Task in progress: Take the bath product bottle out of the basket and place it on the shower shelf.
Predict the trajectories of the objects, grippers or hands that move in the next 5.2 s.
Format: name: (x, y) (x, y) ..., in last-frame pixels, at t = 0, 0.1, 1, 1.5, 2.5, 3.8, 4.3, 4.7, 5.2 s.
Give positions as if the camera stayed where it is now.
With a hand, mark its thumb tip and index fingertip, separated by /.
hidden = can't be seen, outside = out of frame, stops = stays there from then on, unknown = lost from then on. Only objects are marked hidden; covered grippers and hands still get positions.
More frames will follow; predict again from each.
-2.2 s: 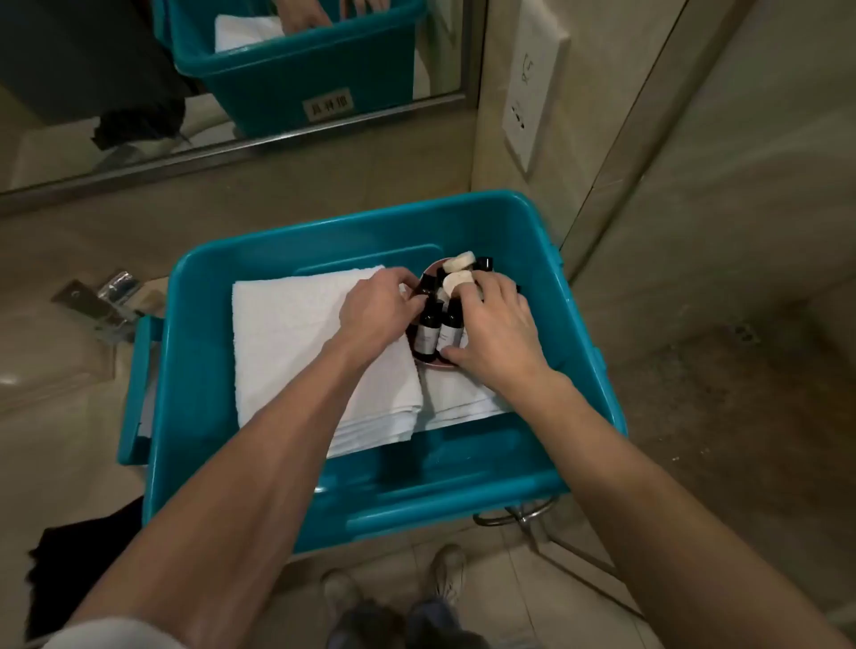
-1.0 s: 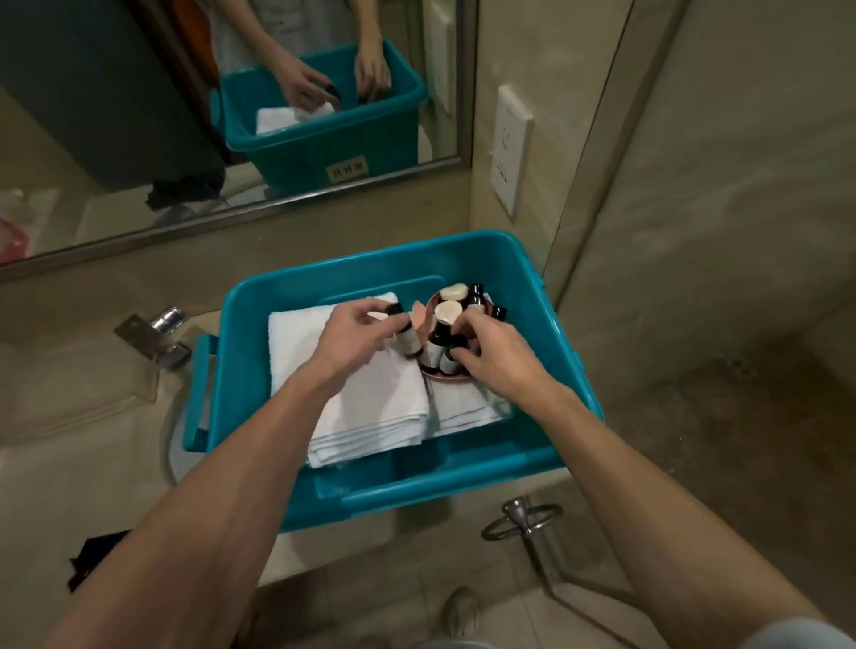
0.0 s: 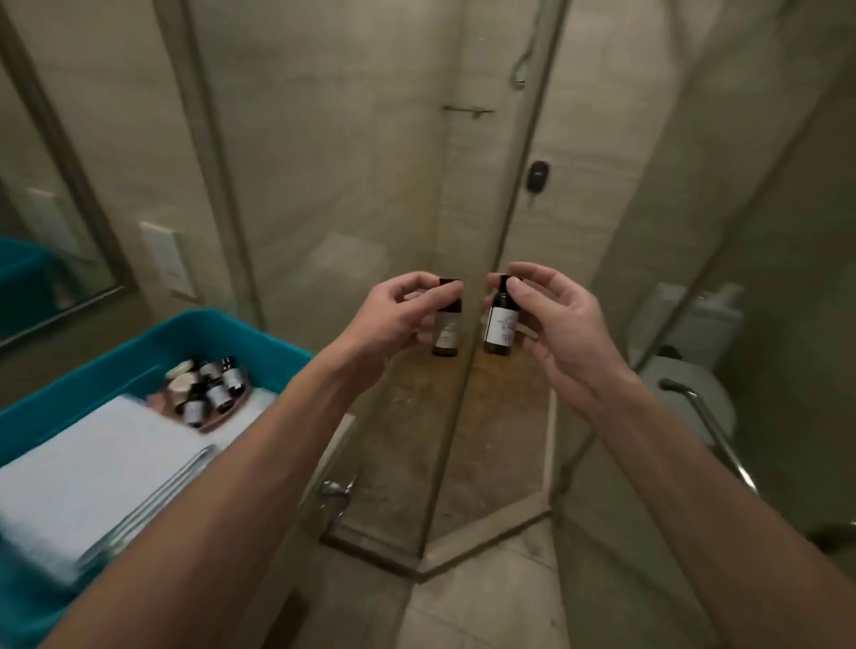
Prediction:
small dark bottle with beige label: (448, 318) (519, 308) (680, 217) (606, 180) (496, 81) (461, 94) stops
small dark bottle with white label: (502, 317) (574, 311) (697, 219) (626, 180) (523, 86) (474, 95) (470, 97) stops
left hand: (463, 288)/(449, 290) (539, 275)/(525, 280) (702, 192)/(684, 203) (623, 158)/(612, 169) (504, 67)/(498, 71) (463, 85)/(461, 86) (464, 88)/(461, 89) (464, 102)/(458, 93) (459, 102)/(456, 97)
right hand: (509, 283)/(509, 269) (581, 275)/(584, 262) (696, 192)/(694, 194) (620, 157)/(614, 171) (520, 70)/(519, 77) (472, 86)/(474, 88) (469, 89)/(471, 90) (468, 106)/(469, 104) (464, 102)/(469, 104)

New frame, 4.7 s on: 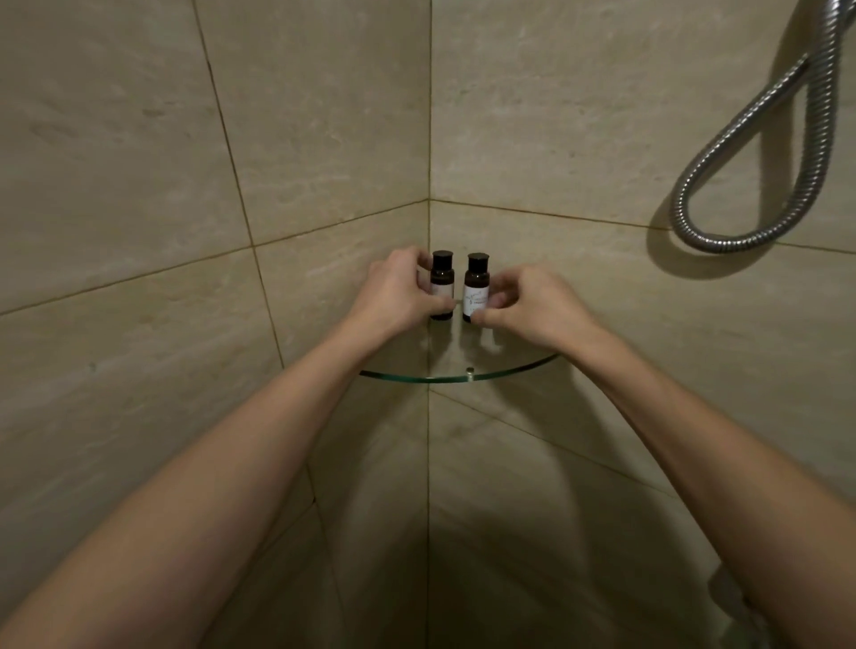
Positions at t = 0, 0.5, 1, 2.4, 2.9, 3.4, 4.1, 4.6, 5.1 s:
small dark bottle with beige label: (441, 285) (439, 275) (436, 275) (420, 318) hidden hidden hidden hidden hidden
small dark bottle with white label: (476, 288) (465, 279) (465, 278) (449, 324) hidden hidden hidden hidden hidden
left hand: (453, 303)/(438, 267) (445, 292)/(434, 274) (443, 291)/(427, 270) outside outside unknown
right hand: (470, 315)/(478, 300) (462, 293)/(481, 296) (458, 296)/(479, 296) outside unknown

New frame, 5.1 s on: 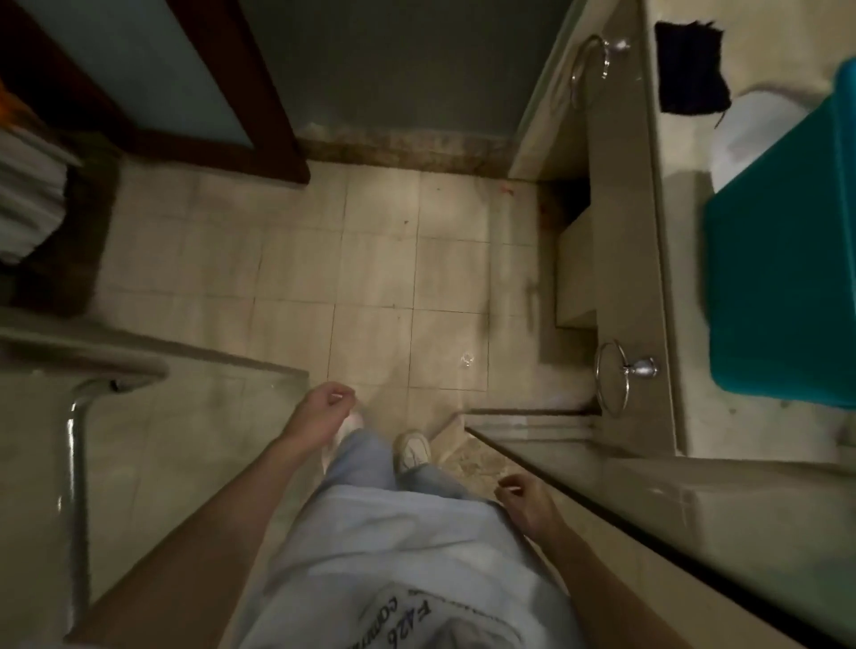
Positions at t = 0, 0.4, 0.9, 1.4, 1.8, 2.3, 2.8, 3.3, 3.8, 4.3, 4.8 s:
left hand: (353, 400)/(355, 401) (339, 326)/(340, 331) (379, 236)/(376, 243) (567, 167)/(567, 173) (620, 168)/(620, 178) outside outside outside outside outside outside
right hand: (498, 495)/(499, 492) (470, 430)/(470, 437) (529, 310)/(529, 317) (582, 320)/(575, 324) (680, 260)/(681, 269) outside outside outside outside outside outside

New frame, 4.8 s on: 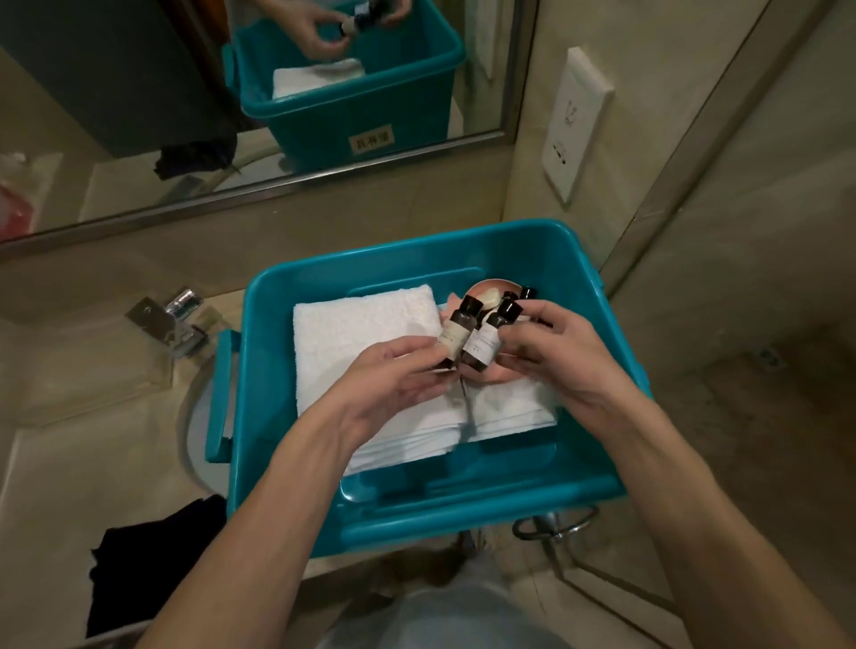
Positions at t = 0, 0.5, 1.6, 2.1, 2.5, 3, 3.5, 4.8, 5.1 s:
small dark bottle with beige label: (456, 333) (468, 372) hidden hidden hidden hidden hidden outside outside
small dark bottle with white label: (488, 337) (526, 440) hidden hidden hidden hidden hidden outside outside
left hand: (450, 353)/(451, 348) (449, 442)/(450, 392) unknown
right hand: (498, 340)/(500, 317) (526, 443)/(539, 401) unknown

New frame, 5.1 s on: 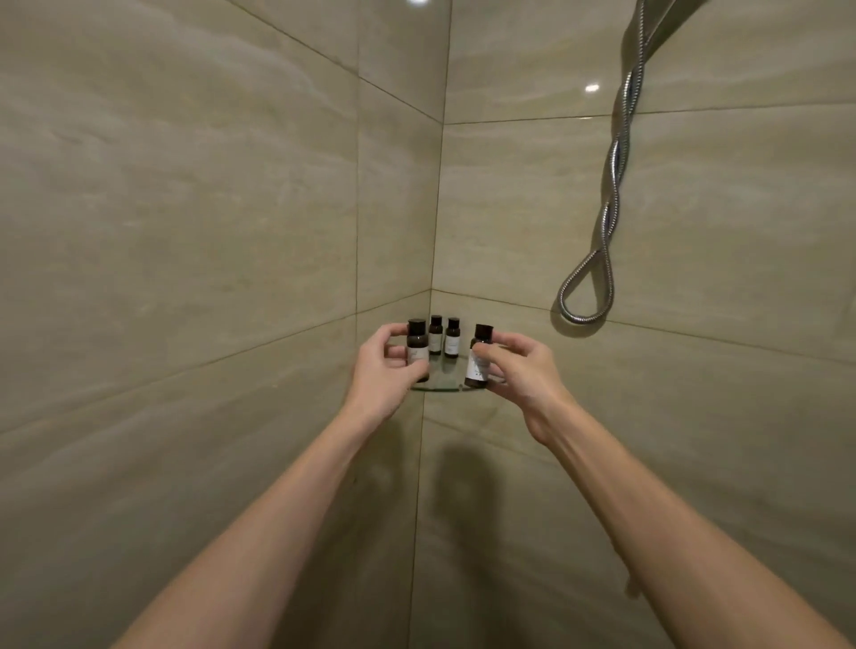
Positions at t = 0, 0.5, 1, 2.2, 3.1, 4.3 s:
small dark bottle with beige label: (417, 351) (430, 341) (428, 342) (429, 339) (430, 339) hidden
small dark bottle with white label: (479, 356) (464, 347) (452, 345) (448, 344) (449, 343) hidden
left hand: (424, 368)/(415, 333) (439, 354)/(432, 327) (433, 350)/(427, 328) (427, 350)/(421, 339) (430, 348)/(421, 342) outside
right hand: (475, 350)/(480, 337) (456, 340)/(465, 329) (445, 340)/(455, 330) (441, 353)/(454, 356) (441, 352)/(452, 361) outside

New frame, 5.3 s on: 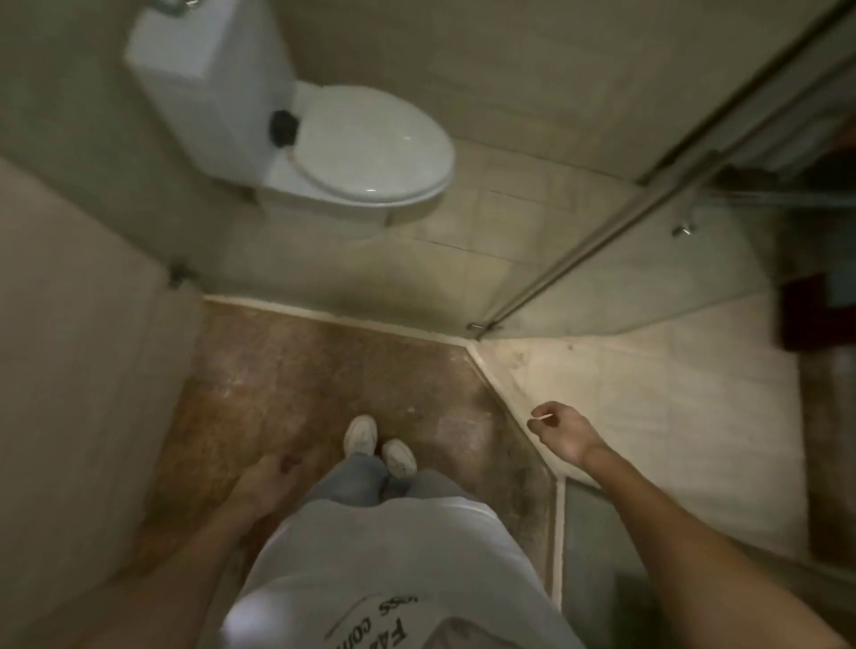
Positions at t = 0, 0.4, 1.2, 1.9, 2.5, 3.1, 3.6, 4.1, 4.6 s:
left hand: (300, 468)/(300, 469) (383, 365)/(379, 369) (537, 349)/(541, 351) (836, 347)/(828, 353) outside outside outside outside outside
right hand: (530, 424)/(530, 425) (527, 579)/(527, 574) (724, 492)/(716, 486) (834, 501)/(811, 505) outside outside outside outside outside

